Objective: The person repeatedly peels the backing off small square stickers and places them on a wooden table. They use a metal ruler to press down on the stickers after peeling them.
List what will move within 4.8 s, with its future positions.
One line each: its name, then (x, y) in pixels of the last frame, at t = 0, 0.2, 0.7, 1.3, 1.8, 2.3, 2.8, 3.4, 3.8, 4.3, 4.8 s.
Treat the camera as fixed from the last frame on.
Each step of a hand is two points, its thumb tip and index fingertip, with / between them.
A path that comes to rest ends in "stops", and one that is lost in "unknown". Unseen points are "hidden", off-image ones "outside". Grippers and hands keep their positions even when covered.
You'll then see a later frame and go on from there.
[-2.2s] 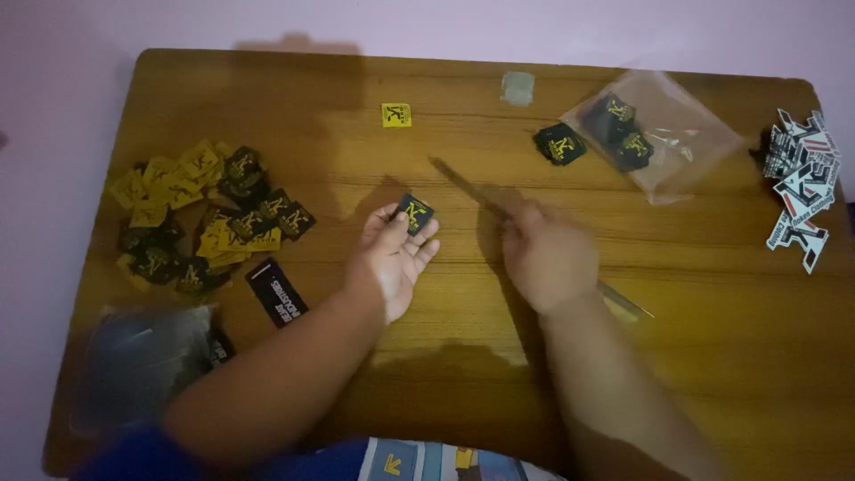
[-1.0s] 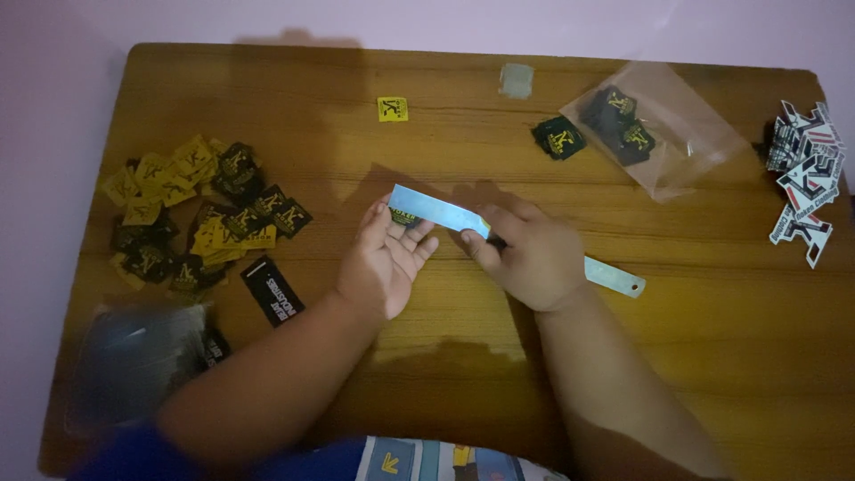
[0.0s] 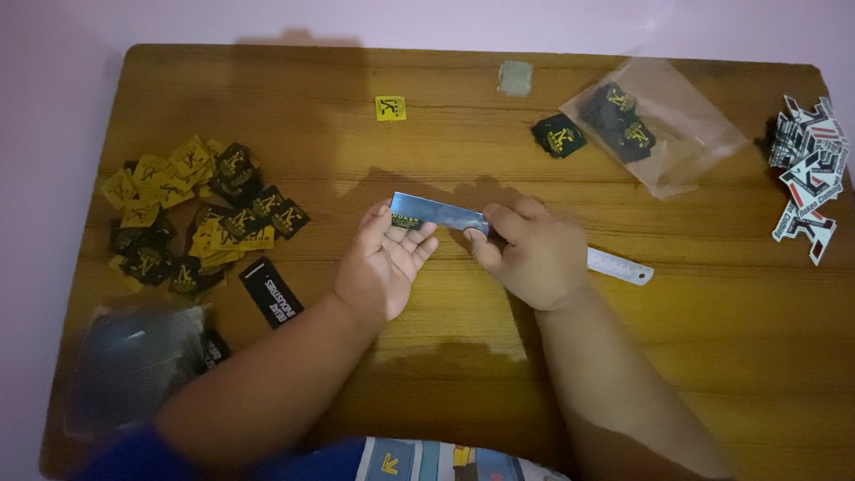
left hand: (387, 208)/(391, 207) (387, 210)/(391, 210) (398, 212)/(392, 208) (392, 204)/(387, 202) (385, 202)/(380, 202) (388, 202)/(391, 208) (390, 206)/(384, 195) (395, 210)/(390, 197) (405, 222)/(389, 197) (405, 228)/(390, 196) (390, 204)/(381, 203)

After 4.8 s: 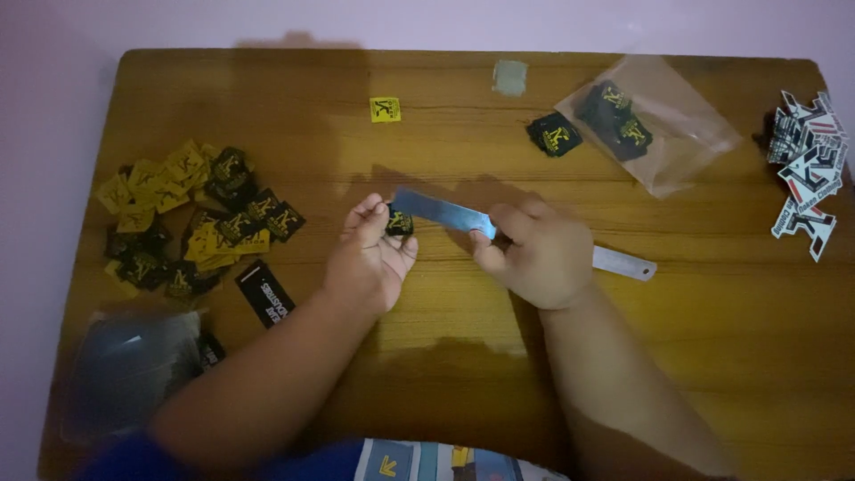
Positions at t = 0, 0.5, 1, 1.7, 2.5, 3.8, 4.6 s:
black square sticker with yellow logo: (397, 219) (396, 217) (407, 217) (405, 203) (407, 215) (403, 214) (407, 226)

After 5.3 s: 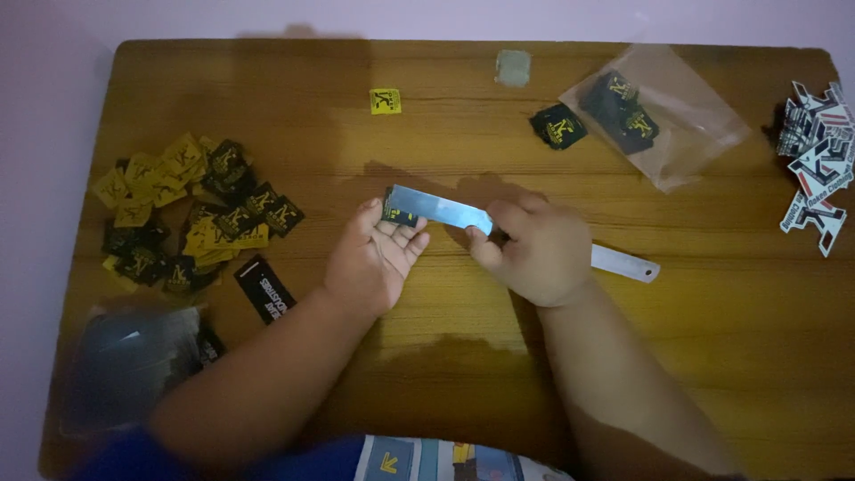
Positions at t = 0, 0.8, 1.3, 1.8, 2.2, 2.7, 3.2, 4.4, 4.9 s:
metal ruler: (524, 235) (531, 230) (541, 224) stops
black square sticker with yellow logo: (399, 208) (397, 210) (442, 254) (452, 254) (451, 263) (442, 245) (451, 265) (455, 275) (456, 272)
left hand: (379, 200)/(382, 209) (383, 202)/(380, 208) (437, 235)/(440, 233) (441, 243)/(444, 240) (440, 243)/(446, 245) (426, 230)/(434, 233) (449, 252)/(444, 236) (448, 253)/(446, 248) (447, 258)/(445, 249)
right hand: (467, 230)/(486, 210) (480, 222)/(501, 203) (448, 253)/(446, 248) (453, 249)/(456, 238) (448, 255)/(446, 245) (448, 256)/(452, 247) (448, 258)/(449, 251) stops

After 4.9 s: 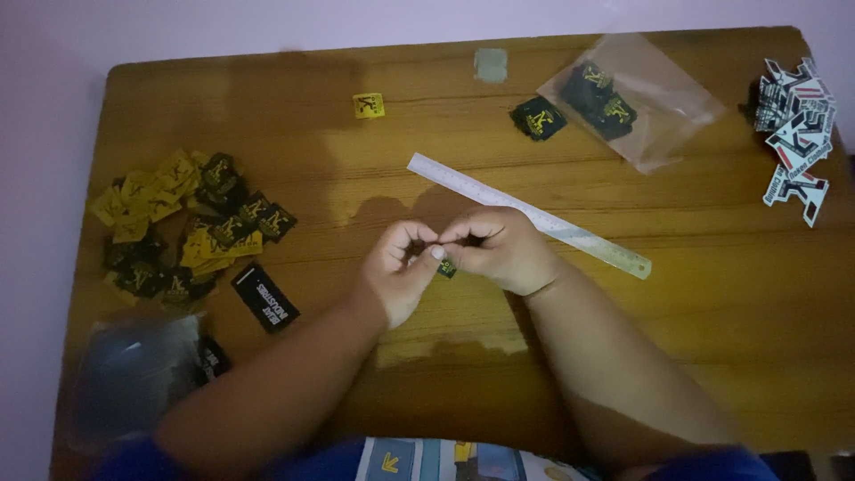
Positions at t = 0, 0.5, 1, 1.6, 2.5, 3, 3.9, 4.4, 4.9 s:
black square sticker with yellow logo: (445, 263) (432, 259) (438, 231) (428, 240) (447, 226) (537, 123) stops
black square sticker with yellow logo: (275, 222) (275, 222) (275, 222) (275, 222) (275, 222) (275, 222) (275, 222) (321, 191) (461, 235)
left hand: (437, 252)/(435, 243) (421, 235)/(424, 228) (411, 228)/(408, 218) (419, 222)/(422, 219) (434, 232)/(427, 225) (442, 243)/(437, 230) (445, 300)/(445, 299) (434, 314)/(446, 285) (437, 260)/(432, 221)
right hand: (442, 254)/(441, 244) (439, 261)/(436, 235) (455, 229)/(456, 204) (433, 265)/(433, 216) (432, 245)/(442, 238) (551, 133)/(552, 121) (252, 226)/(261, 185) (312, 196)/(308, 183) (467, 254)/(460, 208)

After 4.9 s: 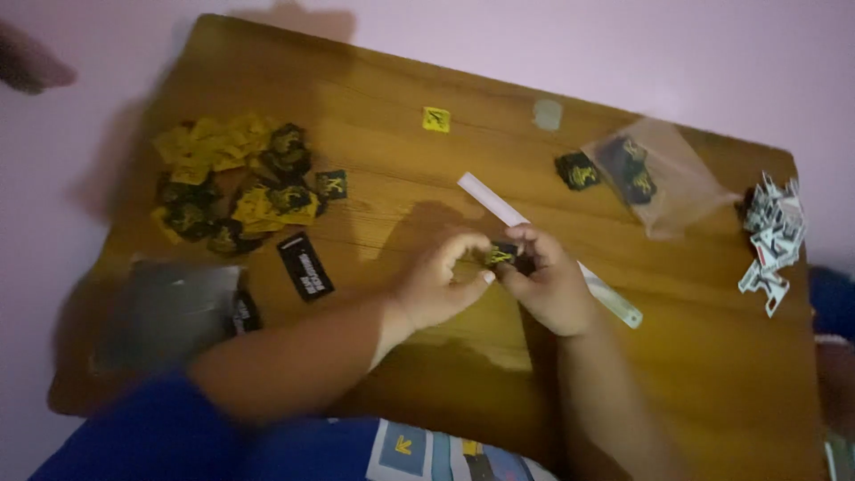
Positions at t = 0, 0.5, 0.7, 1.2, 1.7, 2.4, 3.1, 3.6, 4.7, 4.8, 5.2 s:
metal ruler: (550, 250) (550, 250) (553, 251) (550, 266) (574, 254) (550, 256) (548, 260) (557, 257) stops
black square sticker with yellow logo: (501, 255) (474, 247) (462, 233) (461, 228) (454, 217) (457, 228) (444, 226) (442, 224) (451, 235) (451, 237) (442, 231)
left hand: (485, 273)/(487, 238) (469, 248)/(471, 235) (455, 236)/(458, 230) (449, 225)/(452, 223) (439, 213)/(443, 208) (444, 217)/(449, 215) (436, 225)/(442, 213) (436, 218)/(433, 214) (444, 229)/(448, 213) (450, 233)/(449, 214) (446, 226)/(441, 208)
right hand: (504, 273)/(508, 232) (507, 241)/(513, 218) (526, 246)/(532, 218) (542, 272)/(551, 234) (570, 262)/(572, 257) (522, 258)/(543, 242) (518, 262)/(542, 246) (528, 256)/(554, 240) stops

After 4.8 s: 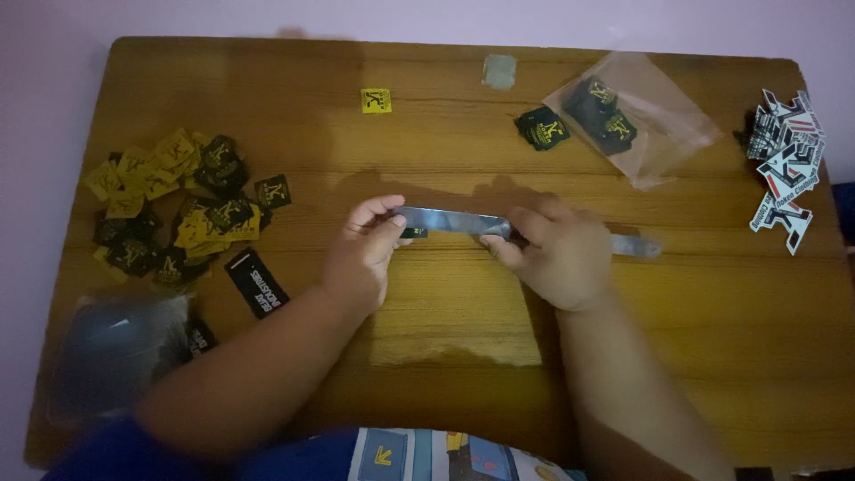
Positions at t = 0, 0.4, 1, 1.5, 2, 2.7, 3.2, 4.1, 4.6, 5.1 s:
metal ruler: (528, 232) (527, 229) (522, 231) (524, 231) (527, 229) (523, 234) (522, 236) (530, 293) (510, 353) (511, 353)
black square sticker with yellow logo: (410, 226) (399, 221) (400, 219) (407, 223) (394, 224) (408, 224) (406, 220) (409, 236) (389, 321) (381, 326)
left hand: (403, 222)/(399, 202) (396, 216)/(389, 197) (385, 203)/(389, 204) (383, 209)/(391, 207) (396, 214)/(382, 205) (390, 212)/(387, 208) (405, 214)/(394, 199) (420, 245)/(405, 222) (378, 318)/(372, 309) (376, 321)/(373, 304)
right hand: (485, 237)/(509, 212) (487, 234)/(512, 217) (483, 237)/(509, 219) (485, 239)/(509, 215) (489, 234)/(513, 216) (478, 235)/(507, 221) (486, 244)/(502, 215) (494, 304)/(504, 264) (470, 362)/(484, 326) (474, 358)/(495, 330)

